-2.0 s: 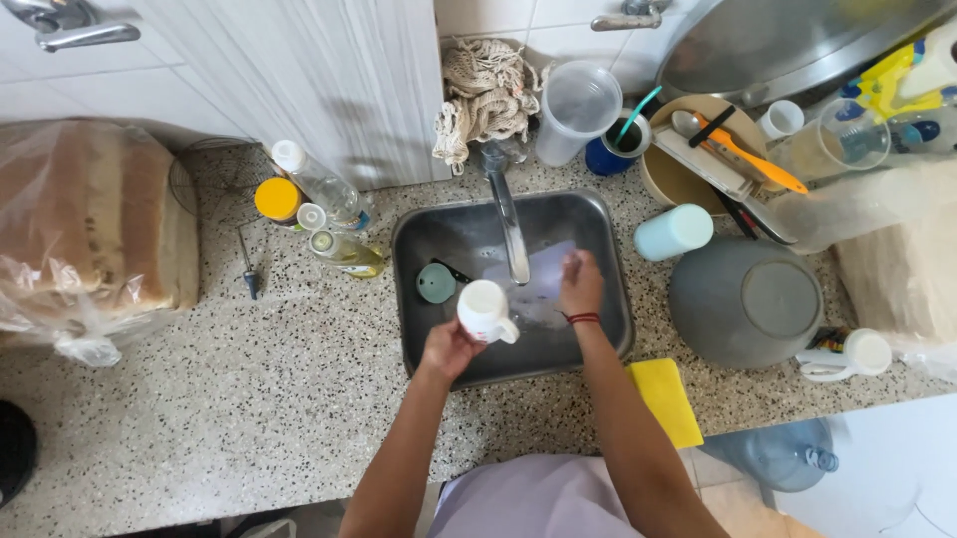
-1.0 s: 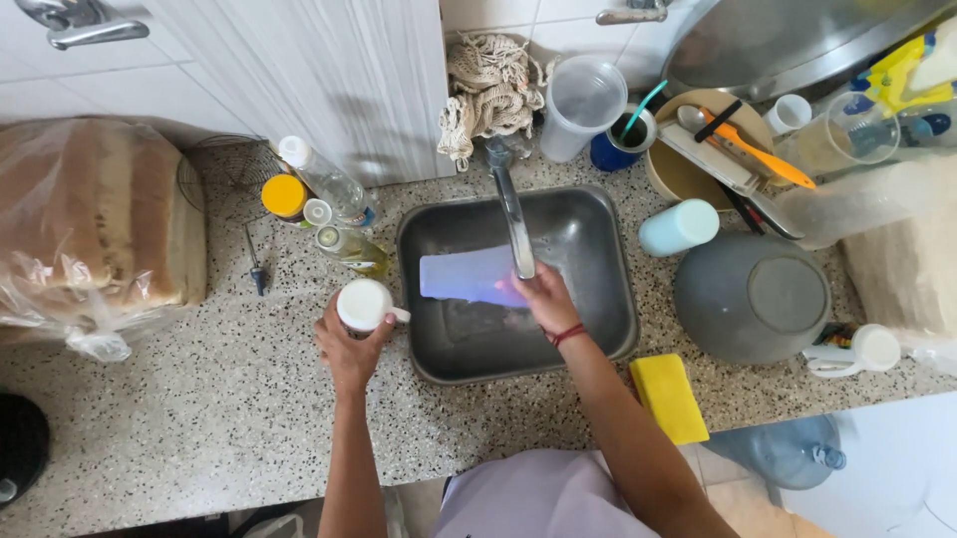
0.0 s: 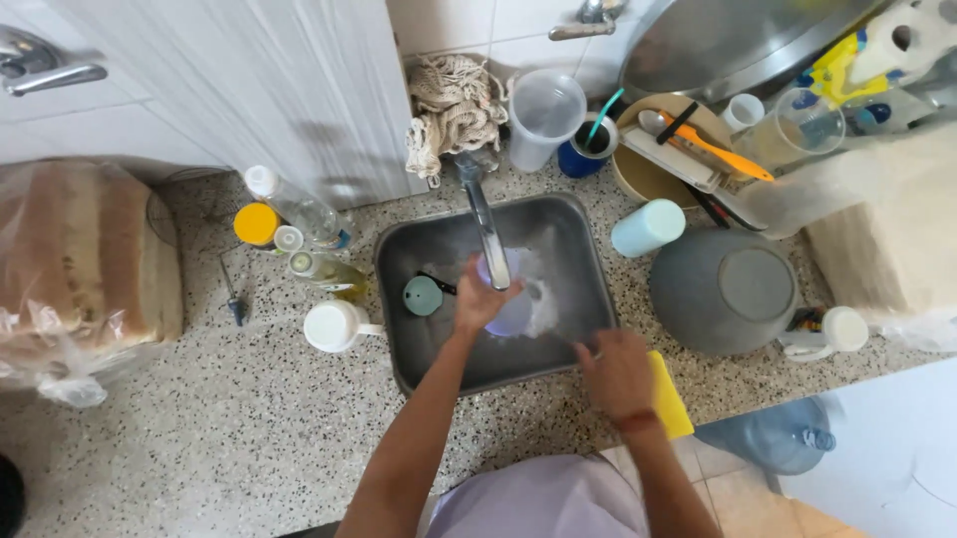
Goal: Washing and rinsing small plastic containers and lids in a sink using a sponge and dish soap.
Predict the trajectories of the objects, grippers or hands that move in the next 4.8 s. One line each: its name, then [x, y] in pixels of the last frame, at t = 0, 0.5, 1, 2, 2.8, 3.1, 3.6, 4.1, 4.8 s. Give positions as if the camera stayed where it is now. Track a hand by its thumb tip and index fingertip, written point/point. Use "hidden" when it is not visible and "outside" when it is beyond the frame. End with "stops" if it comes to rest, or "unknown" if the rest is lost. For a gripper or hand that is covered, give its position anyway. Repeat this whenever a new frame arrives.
translucent purple plastic cup: [505, 294] [506, 313] [501, 298] [461, 291] [477, 286] [478, 294] [462, 299] [468, 292] [477, 300]
yellow and pink sponge: [667, 395] [565, 290] [540, 292] [476, 264] [472, 290] [476, 275] [463, 268] [518, 289] [465, 290]
left hand: [527, 287]/[488, 258] [561, 323]/[551, 282] [545, 302]/[534, 275] [478, 288]/[458, 264] [520, 318]/[503, 276] [511, 305]/[497, 271] [480, 297]/[462, 266] [469, 284]/[442, 254] [442, 262]/[460, 268]
right hand: [577, 350]/[595, 337] [558, 302]/[569, 269] [537, 311]/[530, 288] [470, 286]/[486, 262] [465, 297]/[476, 267] [476, 278]/[479, 254] [468, 265]/[473, 260] [519, 264]/[517, 270] [454, 317]/[455, 298]

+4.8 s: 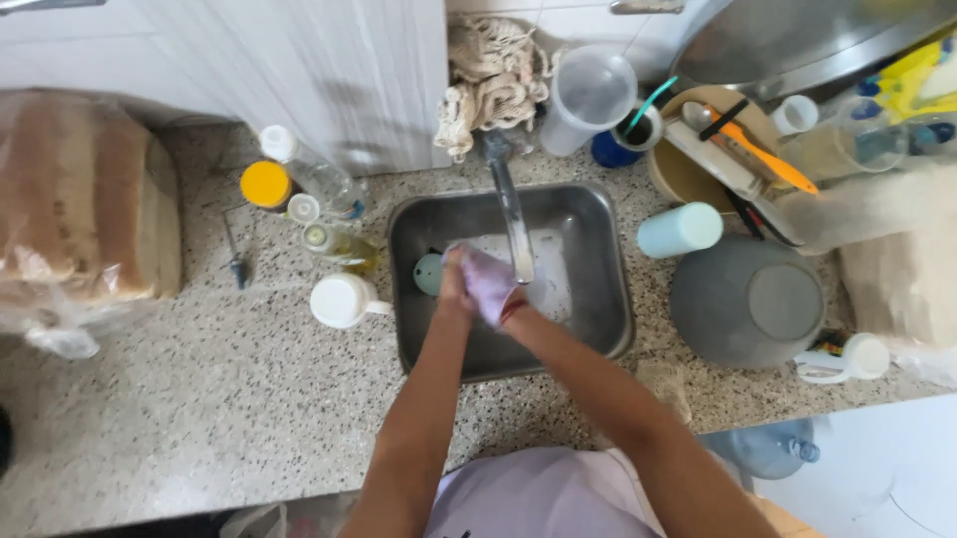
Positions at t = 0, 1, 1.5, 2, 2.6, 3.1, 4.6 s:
translucent purple plastic cup: [486, 282] [478, 277] [481, 272] [465, 276] [469, 265] [531, 282] [496, 285]
yellow and pink sponge: [476, 272] [448, 251] [454, 248] [495, 283] [518, 293] [669, 368] [692, 393]
left hand: [454, 241]/[471, 248] [457, 237]/[473, 246] [466, 230]/[478, 239] [436, 244]/[457, 245] [444, 220]/[439, 254] [539, 263]/[530, 242] [490, 314]/[483, 250]
right hand: [461, 298]/[464, 279] [445, 260]/[456, 250] [453, 243]/[462, 244] [506, 269]/[499, 259] [518, 300]/[514, 293] [644, 390]/[659, 346] [513, 263]/[503, 257]

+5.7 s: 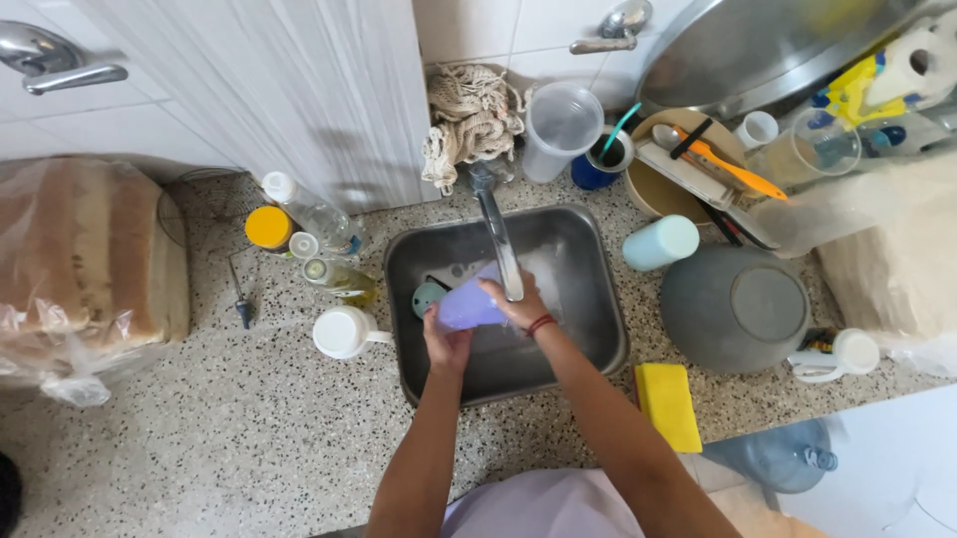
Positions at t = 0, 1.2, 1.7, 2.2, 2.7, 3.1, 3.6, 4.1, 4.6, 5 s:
translucent purple plastic cup: [476, 300] [523, 306] [536, 325] [487, 306] [472, 300] [482, 297] [481, 306] [515, 302] [456, 346] [360, 403]
left hand: [430, 293]/[447, 296] [481, 279]/[469, 291] [533, 303]/[511, 268] [451, 293]/[442, 285] [437, 289]/[438, 295] [431, 294]/[432, 285] [456, 302]/[462, 307] [491, 291]/[481, 276] [472, 372]/[444, 321] [385, 418]/[342, 385]
right hand: [474, 284]/[501, 263] [527, 300]/[561, 275] [551, 302]/[529, 314] [504, 283]/[506, 288] [489, 329]/[491, 327] [497, 278]/[501, 276] [495, 334]/[490, 330] [545, 321]/[543, 327] [486, 313]/[486, 311] [445, 325]/[438, 311]

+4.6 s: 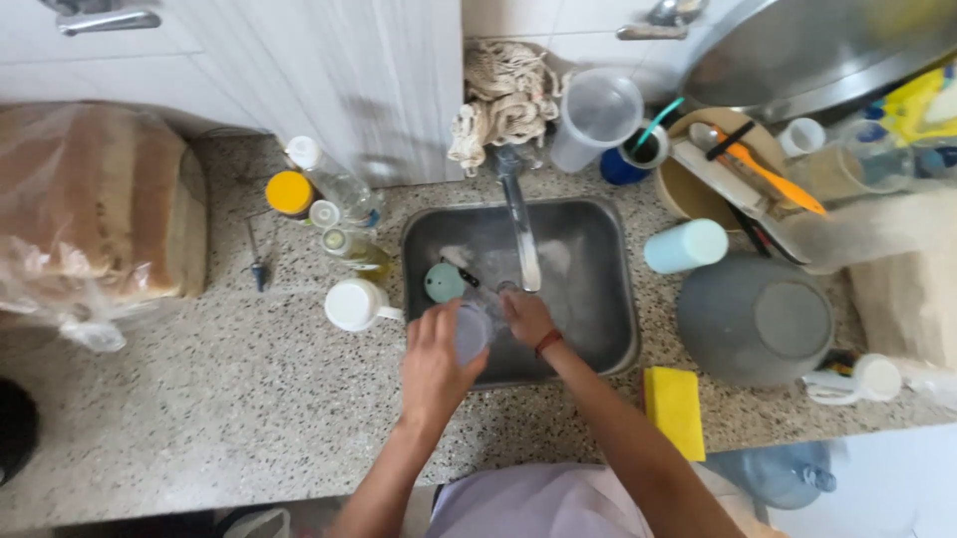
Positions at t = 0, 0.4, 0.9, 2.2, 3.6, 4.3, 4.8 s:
translucent purple plastic cup: [467, 330] [367, 377] [343, 374] stops
round mint green lid: [444, 281] [435, 281] [444, 287] [550, 290] [542, 306] [513, 307] [521, 309]
yellow and pink sponge: [674, 412] [674, 412] [674, 412] [620, 336] [560, 277] [509, 274] [527, 282]
left hand: [482, 358]/[458, 304] [392, 394]/[352, 357] [404, 367]/[378, 346] [541, 299]/[532, 273] [536, 300]/[518, 293] [510, 289]/[511, 286] [509, 303]/[509, 298]
right hand: [499, 300]/[498, 298] [456, 308]/[451, 294] [453, 304]/[454, 303] [601, 347]/[619, 327] [555, 279]/[564, 272] [523, 286]/[536, 282] [534, 258]/[530, 265]

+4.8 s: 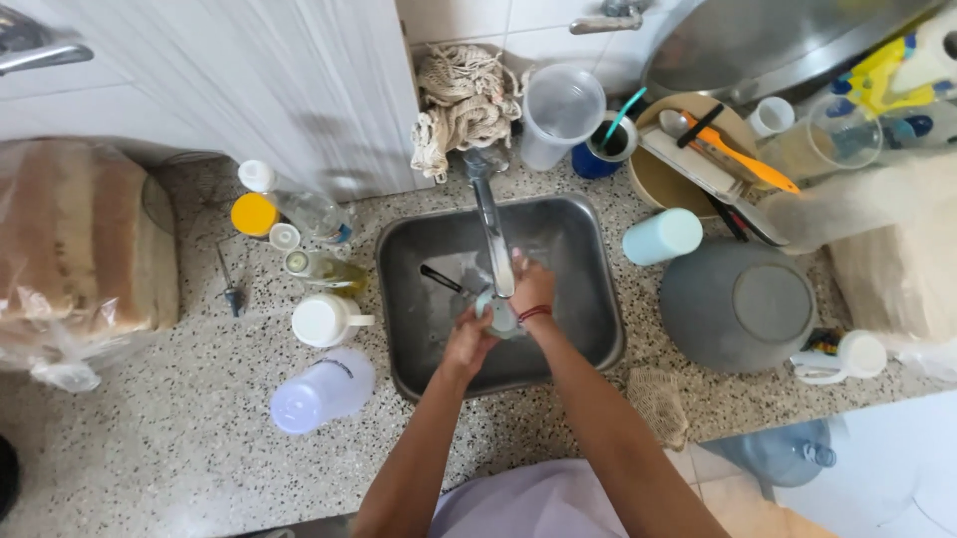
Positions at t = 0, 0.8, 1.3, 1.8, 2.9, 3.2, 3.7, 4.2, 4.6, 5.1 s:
round mint green lid: [498, 312] [490, 299] [487, 299] [495, 301] [504, 297] [503, 298] [498, 292] [504, 295] [512, 301] [517, 297]
yellow and pink sponge: [506, 283] [533, 293] [533, 304] [540, 310] [535, 278] stops
left hand: [492, 304]/[492, 299] [488, 294]/[490, 282] [507, 298]/[496, 284] [513, 295]/[506, 285] [514, 304]/[499, 271] [507, 301]/[495, 274] [501, 297]/[491, 273] [502, 294]/[494, 277] [516, 298]/[507, 283] [515, 301]/[508, 291]
right hand: [512, 258]/[510, 264] [542, 283]/[540, 270] [541, 297]/[535, 269] [549, 307]/[545, 275] [511, 301]/[522, 302] [515, 307]/[517, 306] [513, 302]/[517, 299] [515, 311]/[514, 304] [528, 306]/[530, 303] [521, 302]/[527, 282]

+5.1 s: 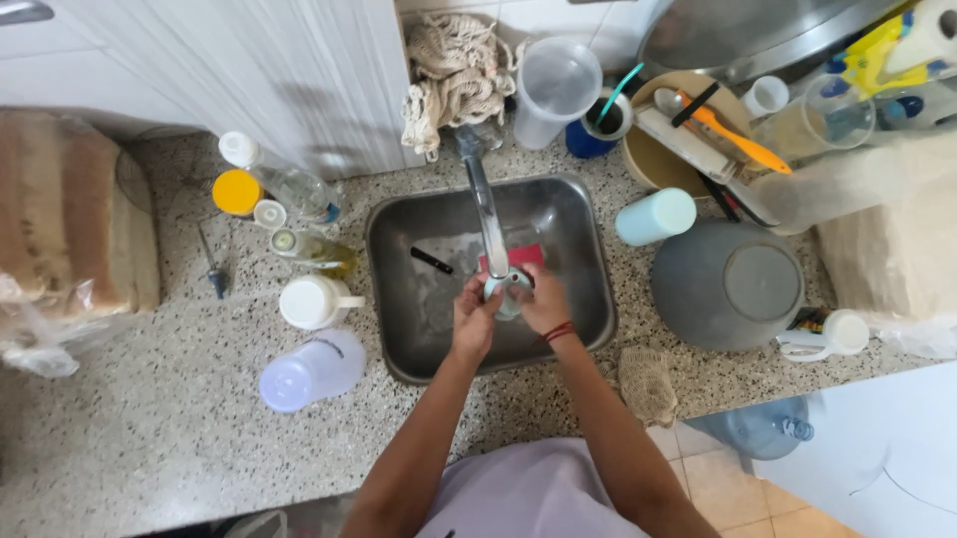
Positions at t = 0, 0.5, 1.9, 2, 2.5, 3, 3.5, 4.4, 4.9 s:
round mint green lid: [505, 282] [492, 288] [471, 295] [466, 285] [470, 284] [474, 284] [476, 284] [480, 286] hidden
yellow and pink sponge: [522, 259] [522, 259] [510, 279] [475, 278] [466, 280] [501, 297] [473, 303] [482, 326] [480, 325]
left hand: [504, 286]/[496, 276] [490, 290]/[484, 275] [478, 302]/[467, 284] [477, 299]/[470, 284] [482, 293]/[482, 287] [479, 290]/[468, 271] [449, 263]/[449, 272] [493, 287]/[494, 264] [493, 284]/[499, 271]
right hand: [509, 288]/[515, 267] [498, 295]/[502, 274] [492, 284]/[500, 257] [478, 288]/[488, 250] [462, 287]/[473, 270] [503, 260]/[495, 262] [472, 282]/[474, 280] [478, 305]/[482, 301] [466, 293]/[474, 291]

